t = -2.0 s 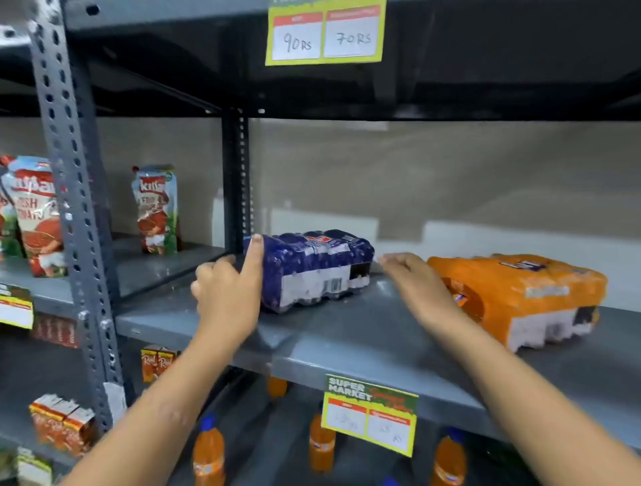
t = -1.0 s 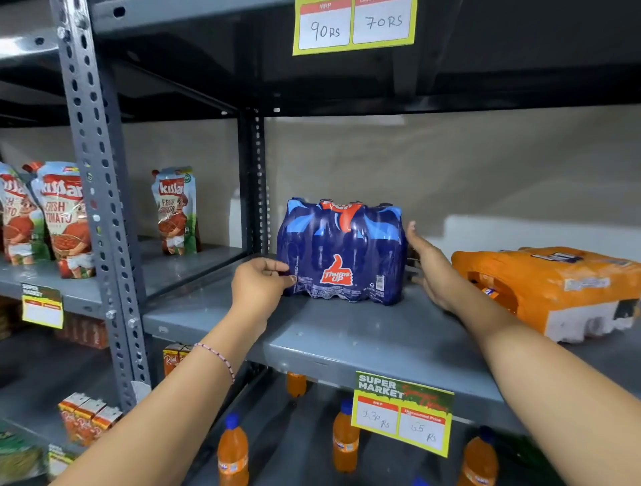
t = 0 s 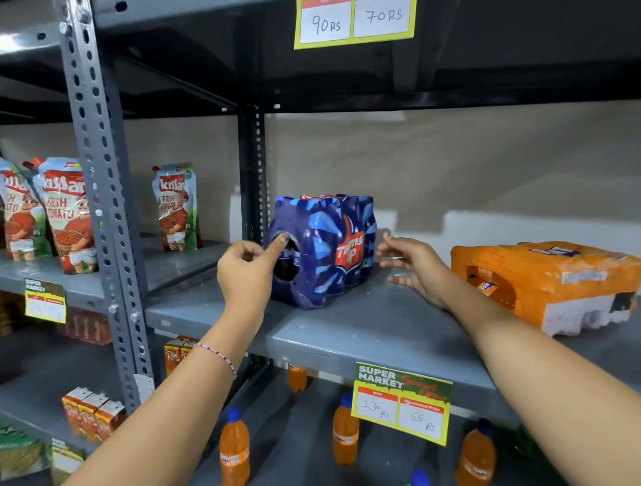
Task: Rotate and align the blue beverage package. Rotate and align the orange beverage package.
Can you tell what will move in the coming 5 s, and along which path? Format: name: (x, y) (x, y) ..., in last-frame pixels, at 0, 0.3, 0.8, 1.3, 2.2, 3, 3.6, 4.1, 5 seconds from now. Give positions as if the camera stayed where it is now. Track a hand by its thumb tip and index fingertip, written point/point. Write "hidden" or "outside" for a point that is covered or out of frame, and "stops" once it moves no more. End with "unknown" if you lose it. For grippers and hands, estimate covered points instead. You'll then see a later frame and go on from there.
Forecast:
blue Thums Up bottle pack: (322, 250) (327, 242) (331, 247) (320, 268) (328, 267) stops
orange Fanta bottle pack: (548, 287) (548, 287) (548, 287) (548, 287) (558, 288) (539, 268) (538, 269) (533, 274) (537, 277)
left hand: (284, 237)/(267, 254) (267, 222)/(276, 251) (292, 246)/(280, 246) (269, 269)/(256, 262) (524, 245)/(510, 276) (528, 298)/(485, 241) (513, 290)/(480, 296) (509, 290)/(494, 278) (589, 305)/(506, 248)
right hand: (383, 237)/(379, 250) (373, 250)/(389, 241) (357, 276)/(372, 251) (350, 306)/(377, 271) (586, 248)/(588, 267) (624, 296)/(577, 274) outside/(572, 248) outside/(580, 274) (635, 220)/(565, 255)

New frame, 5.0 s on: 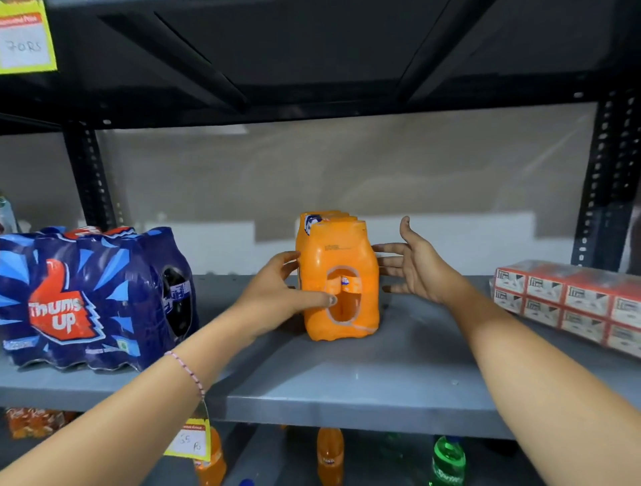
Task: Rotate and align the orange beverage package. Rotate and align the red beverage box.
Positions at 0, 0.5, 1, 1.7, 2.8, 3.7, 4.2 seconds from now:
orange Fanta bottle pack: (338, 276) (320, 269) (324, 261) (317, 284) (290, 304) stops
red Maaza carton pack: (571, 303) (571, 303) (571, 303) (571, 303) (571, 303) (578, 302) (629, 315)
left hand: (338, 301)/(303, 253) (280, 290)/(270, 281) (263, 261)/(271, 265) (271, 271)/(255, 297) (231, 313)/(205, 258) (494, 301)/(513, 294) (538, 288)/(537, 293)
right hand: (403, 217)/(371, 251) (388, 226)/(375, 248) (359, 250)/(363, 254) (355, 290)/(362, 274) (499, 276)/(513, 291) (609, 335)/outside outside

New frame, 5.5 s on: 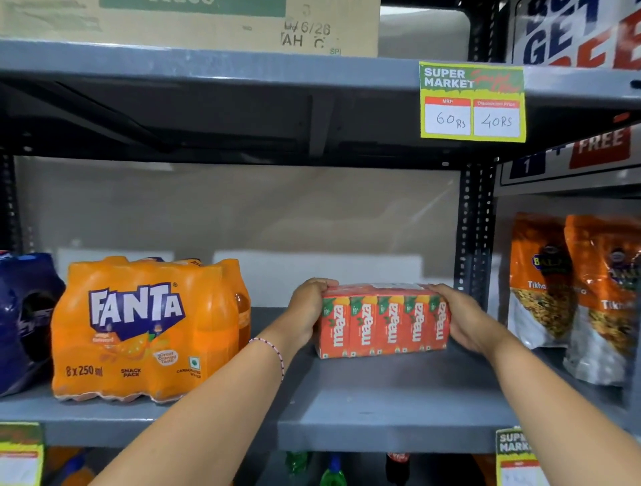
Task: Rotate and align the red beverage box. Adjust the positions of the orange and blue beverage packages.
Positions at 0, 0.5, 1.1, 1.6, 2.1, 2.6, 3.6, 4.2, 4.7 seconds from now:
blue Thums Up bottle pack: (24, 321) (24, 321) (24, 321) (24, 321) (24, 321) (24, 321) (24, 321) (147, 324) (136, 331)
orange Fanta bottle pack: (150, 329) (150, 329) (150, 329) (150, 329) (150, 329) (210, 330) (240, 331) stops
red Maaza carton pack: (382, 320) (385, 340) (410, 354) (450, 356) (440, 357) stops
left hand: (327, 286)/(339, 290) (314, 297)/(329, 304) (322, 308)/(345, 326) (360, 306)/(379, 326) (83, 334)/(50, 305) (147, 340)/(145, 334) outside outside outside
right hand: (429, 285)/(418, 301) (460, 302)/(433, 322) (507, 316)/(492, 342) (569, 317)/(540, 344) (255, 391)/(276, 358) (245, 387)/(287, 370) (18, 434)/(66, 367) (54, 385)/(119, 337) (68, 385)/(133, 328)

